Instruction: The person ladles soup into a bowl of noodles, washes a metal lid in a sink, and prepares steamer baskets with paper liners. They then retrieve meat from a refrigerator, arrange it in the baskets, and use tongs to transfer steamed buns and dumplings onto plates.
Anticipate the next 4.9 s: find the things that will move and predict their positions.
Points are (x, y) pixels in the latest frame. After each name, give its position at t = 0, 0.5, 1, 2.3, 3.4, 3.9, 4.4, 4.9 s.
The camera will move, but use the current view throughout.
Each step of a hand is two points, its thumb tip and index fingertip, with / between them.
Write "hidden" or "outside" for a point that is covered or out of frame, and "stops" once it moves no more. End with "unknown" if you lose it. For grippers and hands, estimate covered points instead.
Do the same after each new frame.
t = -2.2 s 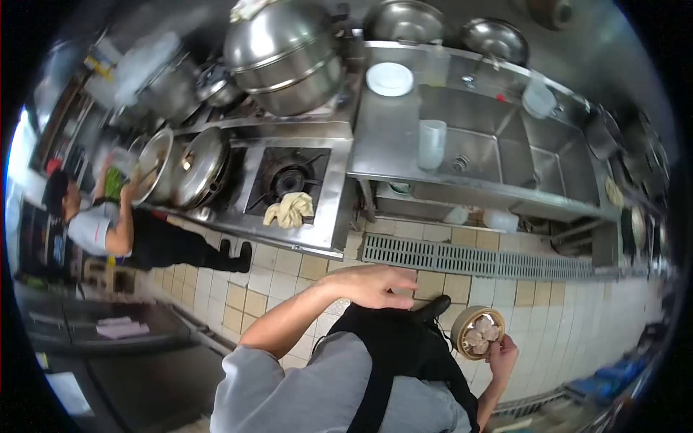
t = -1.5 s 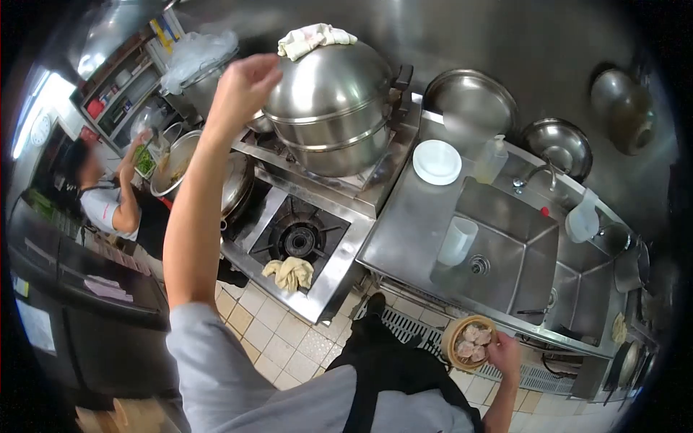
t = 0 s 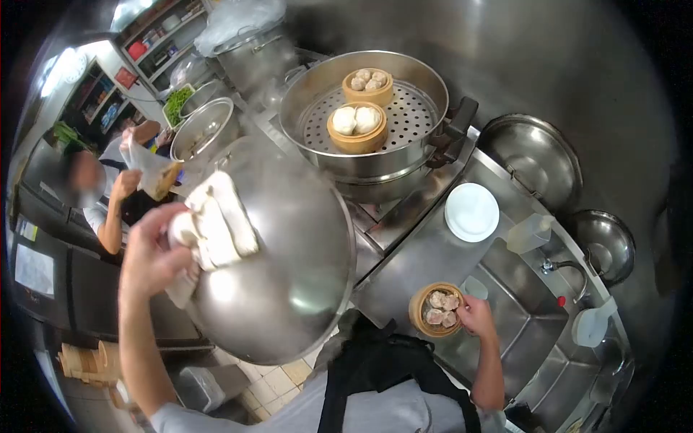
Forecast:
bamboo basket of pink dumplings: (439, 310) (445, 317) (447, 328) (464, 360) (472, 365) (537, 285) (411, 83) (410, 107)
domed steel steamer lid: (263, 251) (302, 266) (301, 251) (302, 244) stops
folded white cloth: (213, 229) (290, 252) (288, 237) (280, 242) stops
white plate: (472, 212) (472, 212) (472, 212) (470, 211) (449, 229) (410, 286) stops
left hand: (180, 256)/(185, 211) (274, 265)/(271, 245) (277, 246)/(269, 225) (456, 219)/(448, 218) (432, 239)/(426, 229) (386, 292)/(381, 278) (319, 295)/(337, 288) (299, 262)/(320, 258)
right hand: (460, 307)/(459, 301) (462, 315)/(460, 310) (467, 329)/(464, 324) (485, 368)/(485, 362) (493, 375)/(495, 368) (570, 278)/(568, 262) (431, 62)/(431, 65) (414, 84)/(419, 84)

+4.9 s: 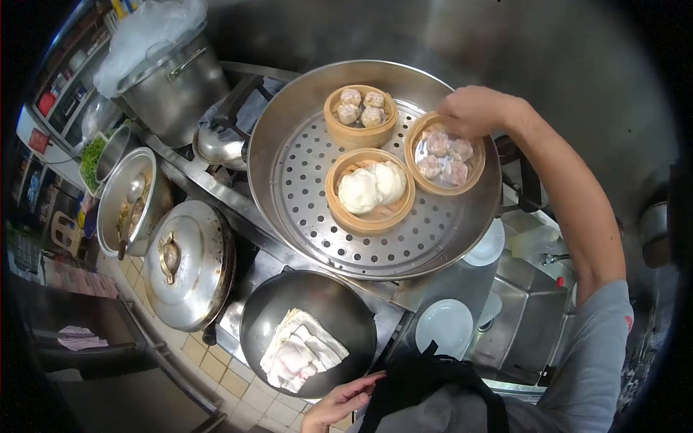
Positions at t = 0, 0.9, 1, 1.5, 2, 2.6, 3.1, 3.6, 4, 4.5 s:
bamboo basket of pink dumplings: (445, 154) (426, 183) stops
metal tongs: hidden hidden hidden hidden (574, 352) (554, 361) (563, 359) (584, 357) (602, 355) (412, 175)
curved steel faucet: (557, 258) (557, 258) (557, 258) (551, 267) (563, 271) (548, 265) (566, 263) (572, 260) stops
left hand: (371, 395)/(380, 372) (489, 337)/(482, 345) (520, 312)/(520, 315) (556, 255)/(547, 255) (553, 274)/(556, 286) (552, 253)/(545, 258) (552, 266)/(553, 259) (558, 355)/(557, 345) (528, 396)/(557, 367) (374, 410)/(354, 395)
right hand: (453, 123)/(455, 120) (546, 351)/(537, 358) (544, 355)/(536, 360) (560, 321)/(556, 318) (569, 283)/(562, 285) (547, 366)/(553, 362) (560, 370)/(559, 367) (572, 355)/(572, 346) (575, 337)/(580, 315) (447, 153)/(457, 142)

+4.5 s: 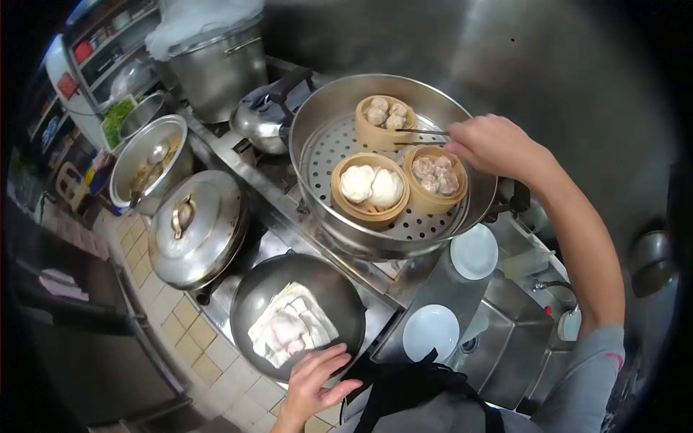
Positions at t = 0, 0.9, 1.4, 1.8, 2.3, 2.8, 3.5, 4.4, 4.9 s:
bamboo basket of pale steamed dumplings: (386, 120) (391, 98) (565, 235) (448, 340) (436, 335) stops
metal tongs: (428, 137) (414, 111) (579, 292) (477, 361) (488, 361) (494, 351) (465, 335) (505, 344) (500, 355)
single steamed dumpling: hidden hidden hidden hidden hidden hidden hidden (483, 324) (474, 338)
left hand: (361, 381)/(345, 359) (338, 377)/(321, 349) (382, 383)/(382, 365) (400, 373)/(399, 362) (430, 355)/(443, 340) (441, 348)/(446, 329) (433, 338)/(434, 334) (460, 334)/(458, 324) (476, 336)/(474, 320)
right hand: (454, 146)/(462, 141) (441, 121)/(451, 117) (605, 309)/(610, 292) (479, 372)/(486, 368) (484, 376)/(489, 370) (486, 365)/(490, 355) (464, 343)/(468, 339) (500, 353)/(480, 359) (495, 362)/(477, 367)

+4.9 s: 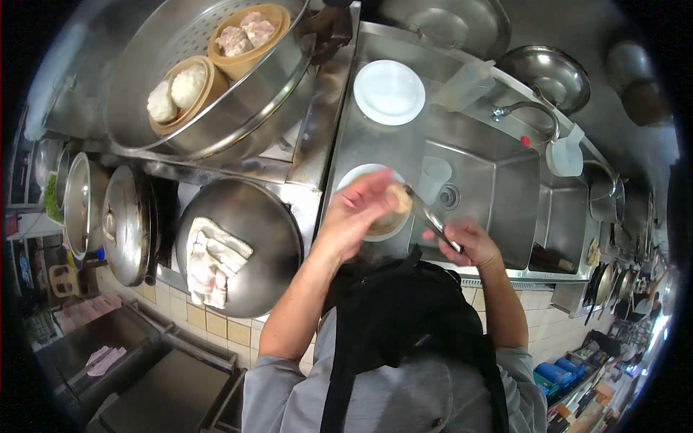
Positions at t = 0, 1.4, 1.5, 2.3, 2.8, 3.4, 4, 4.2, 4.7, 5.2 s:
bamboo basket of white buns: (184, 94) (184, 94) (184, 94) (173, 46) (486, 91) (432, 178) (424, 175) (431, 178) (392, 191) (385, 198)
metal tongs: (432, 220) (189, 77) (178, 85) (185, 42) (552, 163) (462, 218) (447, 221) (454, 224) (410, 228) (392, 237)
left hand: (390, 197)/(387, 174) (269, 330)/(279, 308) (260, 330)/(265, 303) (259, 300)/(255, 280) (367, 224)/(359, 203) (373, 229)/(368, 209) (370, 213)/(369, 197) (381, 237)/(384, 218) (213, 261)/(199, 245) (354, 222)/(343, 199)
right hand: (447, 227)/(427, 236) (240, 62)/(240, 38) (206, 74)/(217, 53) outside (579, 184)/(581, 166) (494, 230)/(501, 222) (482, 234)/(491, 227) (485, 238)/(492, 228) (440, 237)/(446, 230) (427, 247)/(425, 244)

